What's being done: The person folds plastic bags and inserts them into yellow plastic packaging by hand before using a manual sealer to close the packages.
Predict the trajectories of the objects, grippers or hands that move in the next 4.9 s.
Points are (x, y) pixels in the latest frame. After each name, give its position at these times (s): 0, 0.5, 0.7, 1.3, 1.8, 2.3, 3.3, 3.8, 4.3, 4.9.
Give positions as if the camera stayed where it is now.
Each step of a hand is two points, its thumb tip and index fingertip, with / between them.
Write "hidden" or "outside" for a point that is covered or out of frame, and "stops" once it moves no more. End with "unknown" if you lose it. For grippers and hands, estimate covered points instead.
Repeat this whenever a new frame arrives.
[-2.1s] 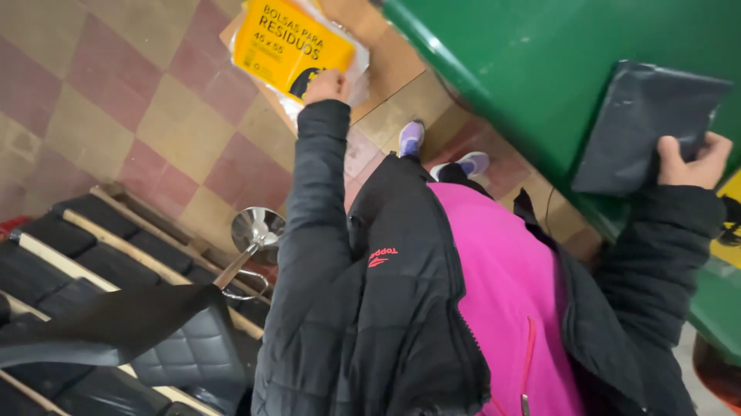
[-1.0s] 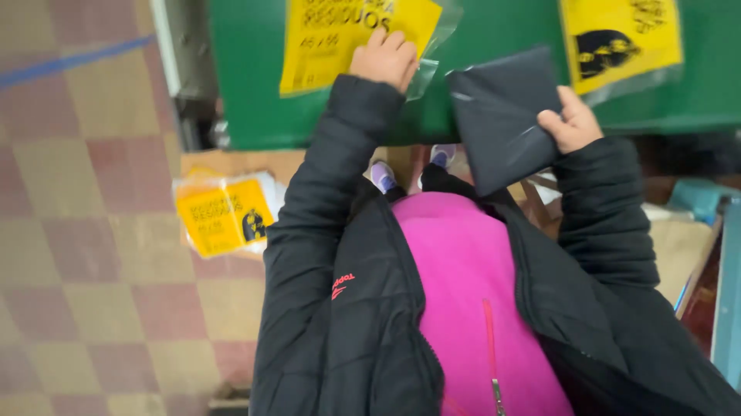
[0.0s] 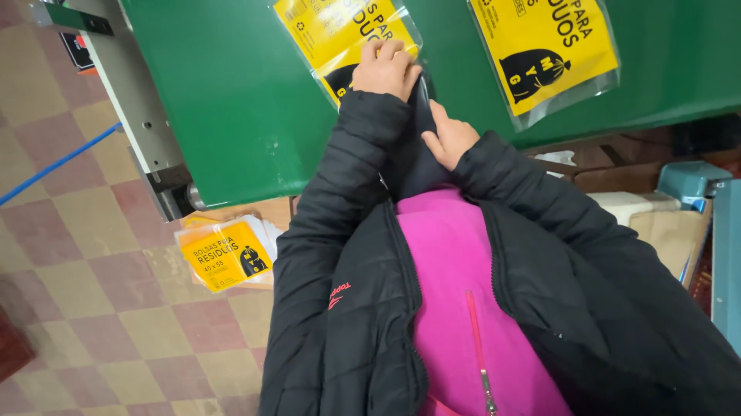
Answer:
yellow printed plastic package: (345, 35) (343, 33) (347, 40) (355, 51) (360, 45) (423, 76) (538, 35) (688, 149) outside (536, 292)
yellow printed plastic package: (544, 49) (544, 49) (544, 49) (544, 49) (544, 49) (544, 49) (544, 49) (703, 171) outside (537, 329)
black plastic bag bundle: (415, 141) (415, 130) (430, 132) (415, 151) (399, 145) (439, 139) hidden hidden hidden hidden
left hand: (416, 67)/(410, 58) (401, 90)/(396, 68) (402, 101)/(401, 59) (412, 75)/(418, 63) (343, 117)/(333, 113) (381, 146)/(376, 137) (587, 67)/(582, 1) (640, 168)/(729, 101) (599, 371)/(633, 368) (567, 256)/(562, 250)
right hand: (425, 134)/(434, 97) (432, 139)/(441, 103) (445, 142)/(457, 109) (424, 142)/(426, 105) (427, 78)/(428, 82) (489, 101)/(490, 108) (597, 74)/(611, 70) outside outside (560, 328)/(564, 326)

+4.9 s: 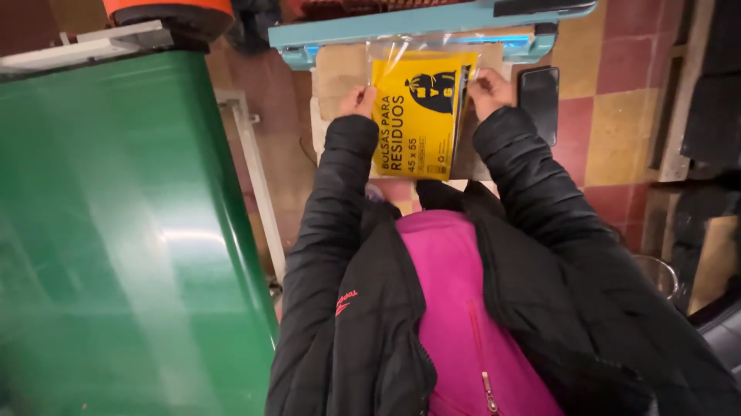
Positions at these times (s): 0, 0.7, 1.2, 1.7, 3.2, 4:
yellow printed plastic package: (417, 113) (367, 91) (369, 85) stops
yellow printed plastic package: (465, 111) (459, 87) (459, 72) (463, 72) (453, 75) (453, 75)
light blue sealer arm: (433, 20) (433, 20) (433, 20) (436, 0) (414, 17) (424, 0)
left hand: (372, 86)/(372, 87) (328, 57)/(323, 67) (329, 50)/(324, 60) (452, 101)/(440, 65) (355, 93)/(324, 73) (360, 90)/(326, 76)
right hand: (467, 82)/(467, 77) (503, 49)/(514, 37) (511, 38)/(522, 24) outside (476, 0)/outside outside/(479, 1)

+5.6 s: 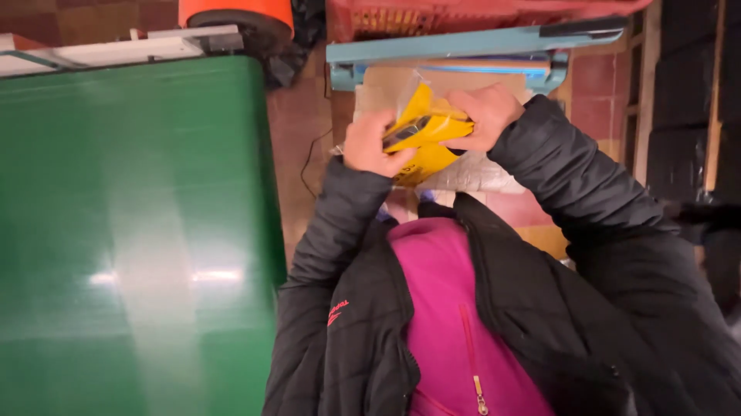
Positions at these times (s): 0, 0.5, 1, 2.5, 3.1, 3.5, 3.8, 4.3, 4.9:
black plastic bag bundle: hidden hidden hidden (206, 382) (167, 376) (165, 378) (187, 379) (195, 378) (224, 346)
left hand: (412, 145)/(395, 119) (336, 169)/(321, 176) (301, 280)/(317, 289) outside outside outside outside (204, 381)/(170, 396) (233, 395)/(247, 387)

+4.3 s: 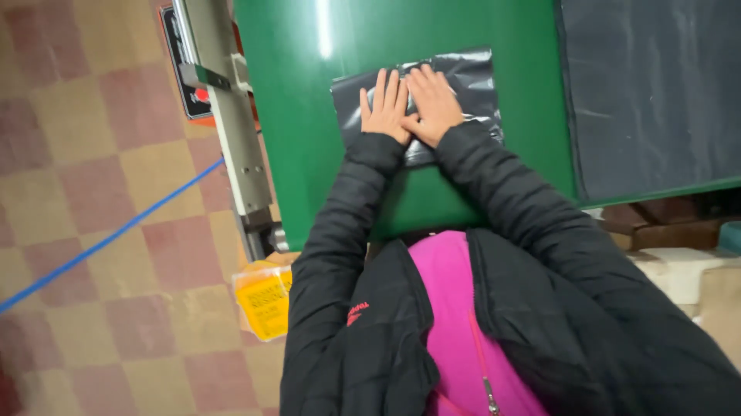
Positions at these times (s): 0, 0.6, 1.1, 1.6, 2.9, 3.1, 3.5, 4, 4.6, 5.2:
black plastic bag bundle: (417, 106) (455, 137) (450, 129) (460, 119) stops
black plastic bag bundle: (653, 92) (653, 92) (653, 92) (638, 114) (608, 49) (619, 61) (649, 72) (691, 73) (665, 90) (673, 108)
left hand: (413, 117)/(399, 80) (418, 162)/(418, 172) (419, 103)/(401, 105) (603, 204)/(627, 161) (548, 49)/(533, 55) (554, 46)/(533, 59) (549, 52)/(533, 58) (609, 58)/(620, 32) (596, 158)/(590, 146) (647, 81)/(620, 67)
right hand: (402, 118)/(411, 73) (447, 197)/(439, 183) (594, 143)/(589, 137) (713, 136)/(740, 132) unknown

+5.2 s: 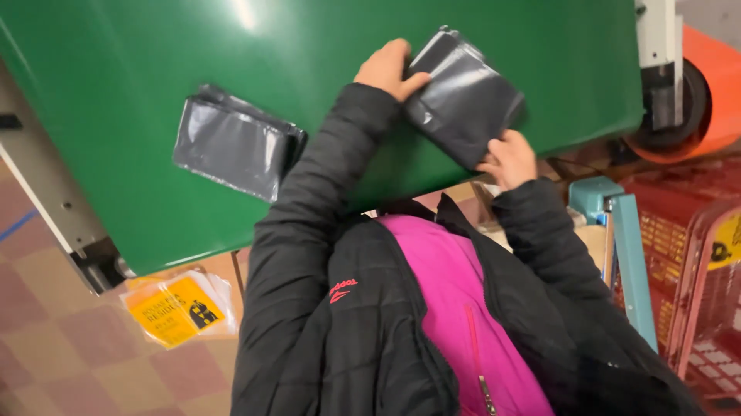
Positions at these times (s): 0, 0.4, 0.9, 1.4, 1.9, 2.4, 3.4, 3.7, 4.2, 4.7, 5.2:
black plastic bag bundle: (463, 98) (442, 112) (455, 78) (446, 90) (428, 124) (450, 158) (378, 171) (377, 166) (389, 140) (399, 174) (364, 104)
yellow printed plastic package: (175, 311) (175, 311) (166, 316) (167, 317) (153, 229) (356, 40) (328, 43) (327, 44) (353, 32) (391, 111) (358, 83)
left hand: (427, 76)/(407, 60) (405, 151)/(395, 136) (219, 278)/(219, 282) (208, 290)/(214, 292) (241, 207)/(241, 203) (395, 96)/(388, 89) (394, 85)/(395, 82) (401, 96)/(399, 93) (334, 106)/(321, 97) (355, 174)/(350, 169) (283, 128)/(276, 127)
right hand: (497, 137)/(497, 120) (464, 88)/(467, 69) (475, 69)/(475, 55) (460, 96)/(467, 78) (448, 121)/(457, 114) (476, 159)/(477, 135) (389, 147)/(394, 128) (388, 140)/(391, 120) (416, 81)/(416, 85) (442, 161)/(446, 164) (439, 36)/(445, 62)

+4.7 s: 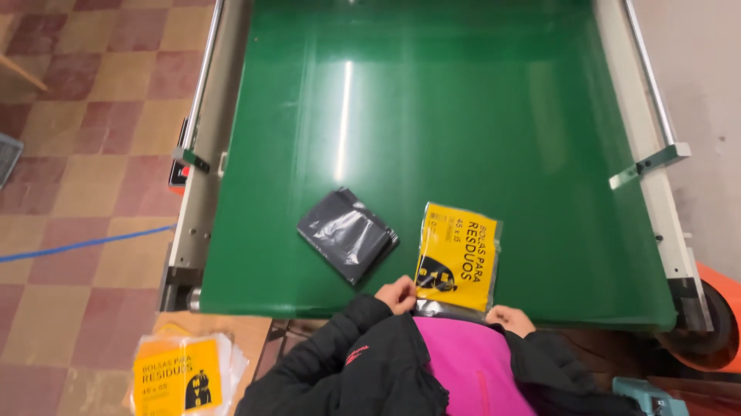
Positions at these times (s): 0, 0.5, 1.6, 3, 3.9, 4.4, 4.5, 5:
black plastic bag bundle: (347, 235) (347, 235) (349, 233) (399, 279) (371, 283) (365, 278) (364, 279) (382, 247)
black plastic bag bundle: (449, 311) (464, 229) hidden hidden hidden hidden hidden hidden
yellow printed plastic package: (457, 257) (465, 215) (457, 219) stops
yellow printed plastic package: (177, 376) (177, 376) (177, 376) (280, 224) (350, 207) (347, 204) (349, 202) (381, 221)
left hand: (415, 295)/(413, 289) (407, 225)/(401, 223) (313, 232)/(304, 228) (318, 248)/(316, 244) (378, 235)/(376, 231) (325, 248)/(318, 247) (325, 250)/(320, 249) (335, 248)/(330, 239)
right hand: (487, 314)/(490, 319) (521, 207)/(522, 221) (362, 220)/(368, 205) (410, 283)/(412, 265) (379, 280)/(387, 259) (391, 234)/(394, 236) (391, 237)/(393, 242) (421, 241)/(423, 241)

